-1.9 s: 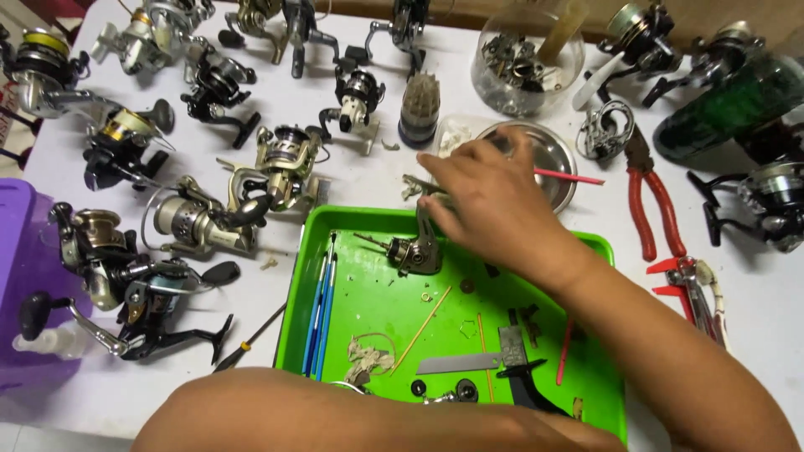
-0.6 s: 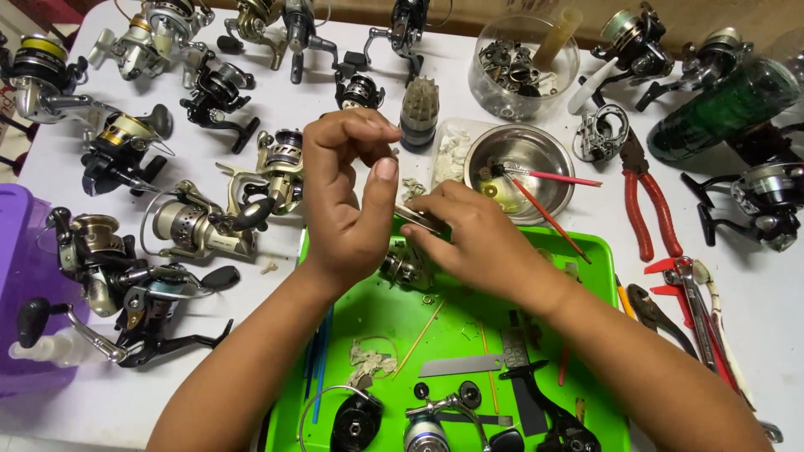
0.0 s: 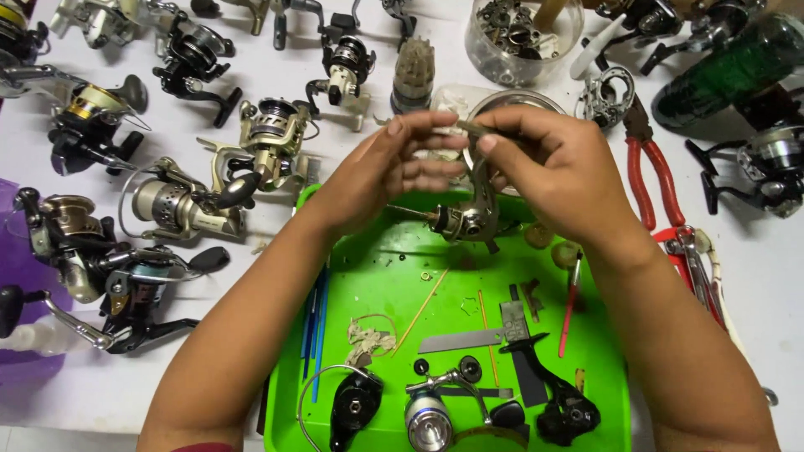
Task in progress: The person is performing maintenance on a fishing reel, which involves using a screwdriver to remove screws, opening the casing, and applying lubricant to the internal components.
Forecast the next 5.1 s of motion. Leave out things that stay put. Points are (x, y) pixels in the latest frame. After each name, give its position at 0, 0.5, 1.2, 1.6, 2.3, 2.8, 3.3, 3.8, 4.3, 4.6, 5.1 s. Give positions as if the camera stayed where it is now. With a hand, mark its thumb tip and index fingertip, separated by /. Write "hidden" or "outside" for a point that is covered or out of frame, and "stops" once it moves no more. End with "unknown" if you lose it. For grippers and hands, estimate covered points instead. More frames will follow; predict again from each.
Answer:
grey metal fishing reel body: (470, 211) (466, 225) (445, 194) (441, 185) (435, 182) (424, 185) stops
yellow and orange screwdriver: (653, 337) (653, 337) (653, 337) (653, 337) (699, 314) (583, 194) (534, 185) (519, 190) (515, 192) stops
left hand: (399, 121)/(447, 113) (449, 246)/(470, 225) (445, 226)/(463, 202) (442, 212)/(459, 177) (439, 217)/(457, 166) (442, 223)/(450, 173) (442, 210)/(446, 185) (442, 210)/(444, 188) stops
right hand: (477, 148)/(466, 130) (456, 151)/(446, 143) (611, 242)/(622, 201) (799, 251)/outside (697, 344)/(698, 305) (617, 218)/(600, 177) (575, 197)/(554, 181) (557, 205)/(537, 193) (551, 206)/(533, 194) (545, 219)/(532, 196) (542, 220)/(530, 204)

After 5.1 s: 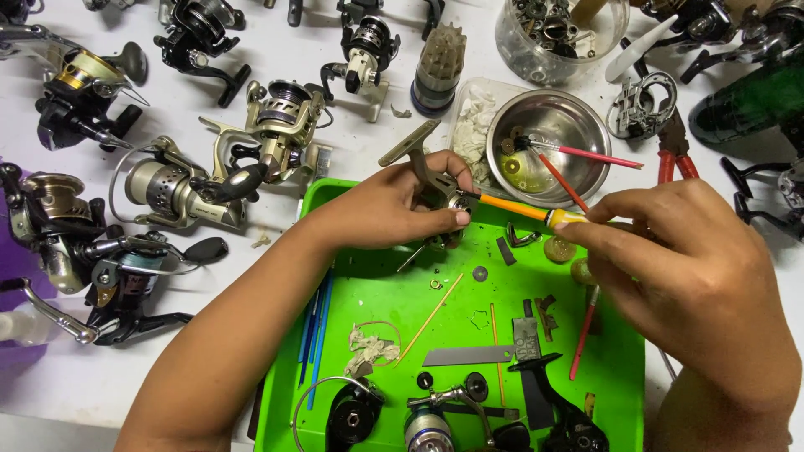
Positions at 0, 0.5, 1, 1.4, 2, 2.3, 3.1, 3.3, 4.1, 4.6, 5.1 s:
grey metal fishing reel body: (443, 191) (443, 190) (436, 188) (436, 186) (436, 188) (436, 190) (443, 196) (440, 192) (442, 192) (438, 186) (430, 176)
left hand: (466, 220)/(465, 197) (465, 219)/(465, 198) (462, 202)/(465, 194) (459, 195)/(467, 193) (456, 192)/(466, 195) (458, 203)/(469, 196) (470, 231)/(471, 200) (467, 227)/(470, 191) (464, 224)/(476, 181) (467, 216)/(477, 176) (456, 198)/(472, 158)
right hand: (578, 241)/(567, 224) (578, 238)/(565, 226) (578, 251)/(563, 232) (585, 253)/(561, 234) (587, 250)/(561, 235) (573, 250)/(564, 231) (558, 258)/(576, 213) (566, 252)/(581, 223) (561, 243)/(574, 214) (557, 253)/(578, 224) (549, 247)/(561, 226)

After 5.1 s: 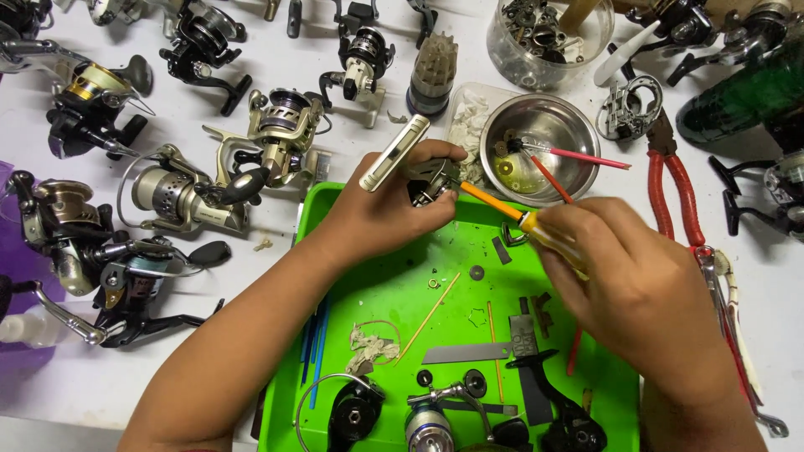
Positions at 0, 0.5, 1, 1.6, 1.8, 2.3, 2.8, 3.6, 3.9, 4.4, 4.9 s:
grey metal fishing reel body: (423, 177) (427, 178) (425, 178) (420, 176) (421, 179) (428, 185) (432, 183) (433, 188) (435, 189) stops
yellow and orange screwdriver: (528, 221) (534, 222) (530, 225) (530, 228) (531, 231) (535, 239) (538, 242) (539, 247) (538, 248) (547, 252) (522, 193)
left hand: (449, 198)/(463, 159) (457, 199)/(468, 156) (454, 196)/(463, 151) (451, 195)/(463, 142) (451, 196)/(465, 144) (450, 198)/(462, 137) (449, 199)/(466, 139) (455, 207)/(472, 147) (455, 205)/(474, 146) (459, 206)/(474, 147) (468, 206)/(466, 126)
right hand: (538, 241)/(548, 221) (548, 240)/(549, 218) (542, 238)/(548, 218) (537, 249)/(547, 221) (539, 254)/(547, 220) (546, 268)/(551, 230) (551, 267)/(552, 233) (552, 271)/(550, 241) (548, 273)/(547, 239) (554, 275)/(556, 242) (475, 228)/(489, 196)

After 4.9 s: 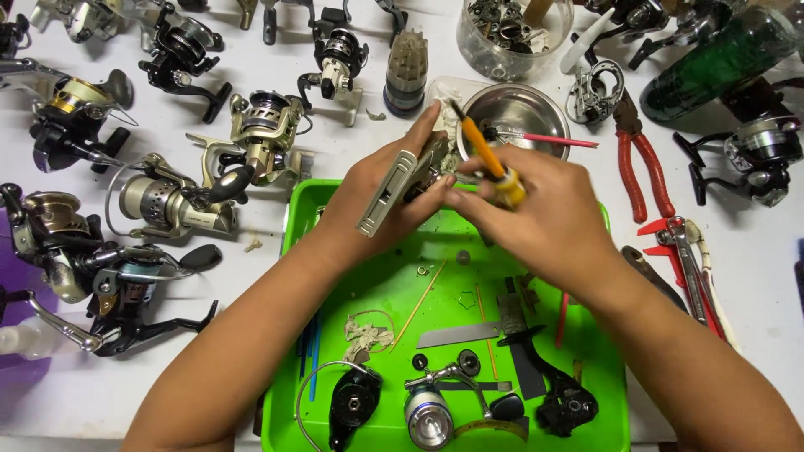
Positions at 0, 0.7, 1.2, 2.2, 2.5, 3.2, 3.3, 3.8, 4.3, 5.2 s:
grey metal fishing reel body: (418, 169) (384, 134) (381, 126) (418, 174) (423, 190) (418, 184) (418, 190) (420, 195) (416, 188) (426, 199)
yellow and orange screwdriver: (495, 169) (493, 212) (502, 260) (527, 169) (523, 170) (541, 169) (542, 168) (541, 164) (548, 162) (520, 176)
left hand: (447, 188)/(438, 111) (424, 146)/(421, 105) (408, 130)/(412, 103) (445, 199)/(461, 165) (454, 217)/(468, 168) (452, 212)/(469, 157) (450, 211)/(473, 159) (453, 222)/(485, 167) (446, 212)/(476, 166) (456, 225)/(478, 163)
right hand: (454, 206)/(465, 176) (477, 220)/(485, 235) (494, 277)/(491, 260) (480, 184)/(488, 183) (477, 189)/(483, 186) (488, 185)/(493, 188) (489, 185)/(492, 183) (491, 180)/(495, 180) (497, 177)/(498, 176) (482, 185)/(484, 192)

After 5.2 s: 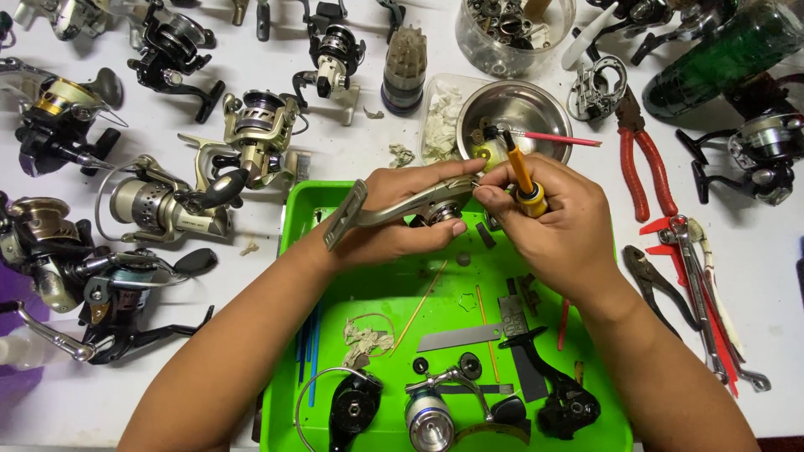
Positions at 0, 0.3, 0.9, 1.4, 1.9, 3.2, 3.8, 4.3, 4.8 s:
grey metal fishing reel body: (427, 202) (427, 210) (416, 193) (383, 171) (387, 173) (390, 190) (393, 188) (398, 190) (402, 196)
yellow and orange screwdriver: (524, 180) (528, 179) (540, 155) (519, 227) (510, 220) (514, 214) (508, 211) (510, 210) (515, 214)
left hand: (458, 230)/(480, 166) (463, 235)/(483, 167) (448, 217)/(472, 174) (433, 170)/(434, 151) (436, 174)/(438, 156) (436, 170)/(444, 147) (432, 168)/(437, 153) (435, 171)/(440, 156) (442, 178)/(445, 157)
right hand: (485, 189)/(487, 195) (482, 193)/(489, 199) (501, 194)/(509, 170) (518, 247)/(520, 215) (512, 236)/(511, 212) (515, 231)/(527, 210) (506, 227)/(528, 208) (521, 222)/(520, 201) (518, 231)/(528, 206)

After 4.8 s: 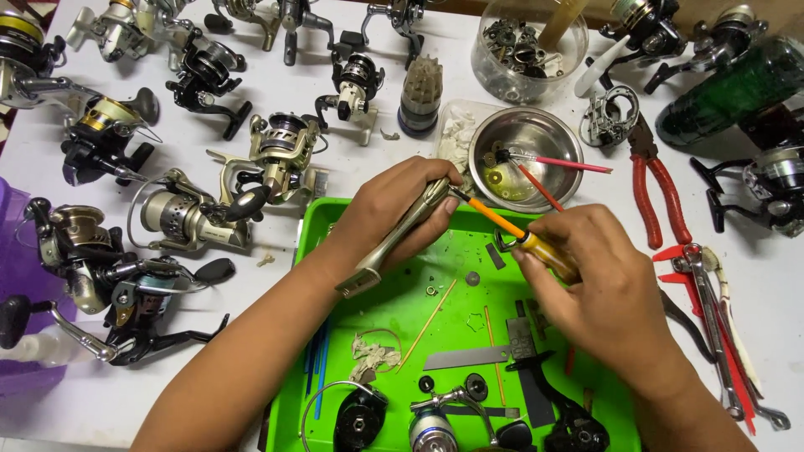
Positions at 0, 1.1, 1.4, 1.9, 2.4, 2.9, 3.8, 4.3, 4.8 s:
grey metal fishing reel body: (415, 216) (357, 167) (347, 160) (349, 157) (354, 158) (378, 150) (371, 221) (368, 217) (366, 216)
yellow and orange screwdriver: (524, 237) (493, 289) (571, 246) (550, 225) (518, 233) (512, 237) (506, 218) (482, 236) (465, 244)
left hand: (453, 200)/(457, 181) (406, 161)/(414, 143) (394, 149)/(403, 134) (382, 140)/(395, 151) (391, 144)/(411, 132) (415, 158)/(420, 125) (351, 172)/(417, 195) (357, 165)/(408, 191) (357, 167)/(404, 189)
right hand: (526, 253)/(537, 229) (506, 311)/(499, 285) (562, 278)/(565, 251) (540, 236)/(532, 235) (501, 239)/(497, 229) (494, 249)/(496, 245) (504, 236)/(505, 228) (493, 250)/(504, 243) (480, 253)/(499, 255)

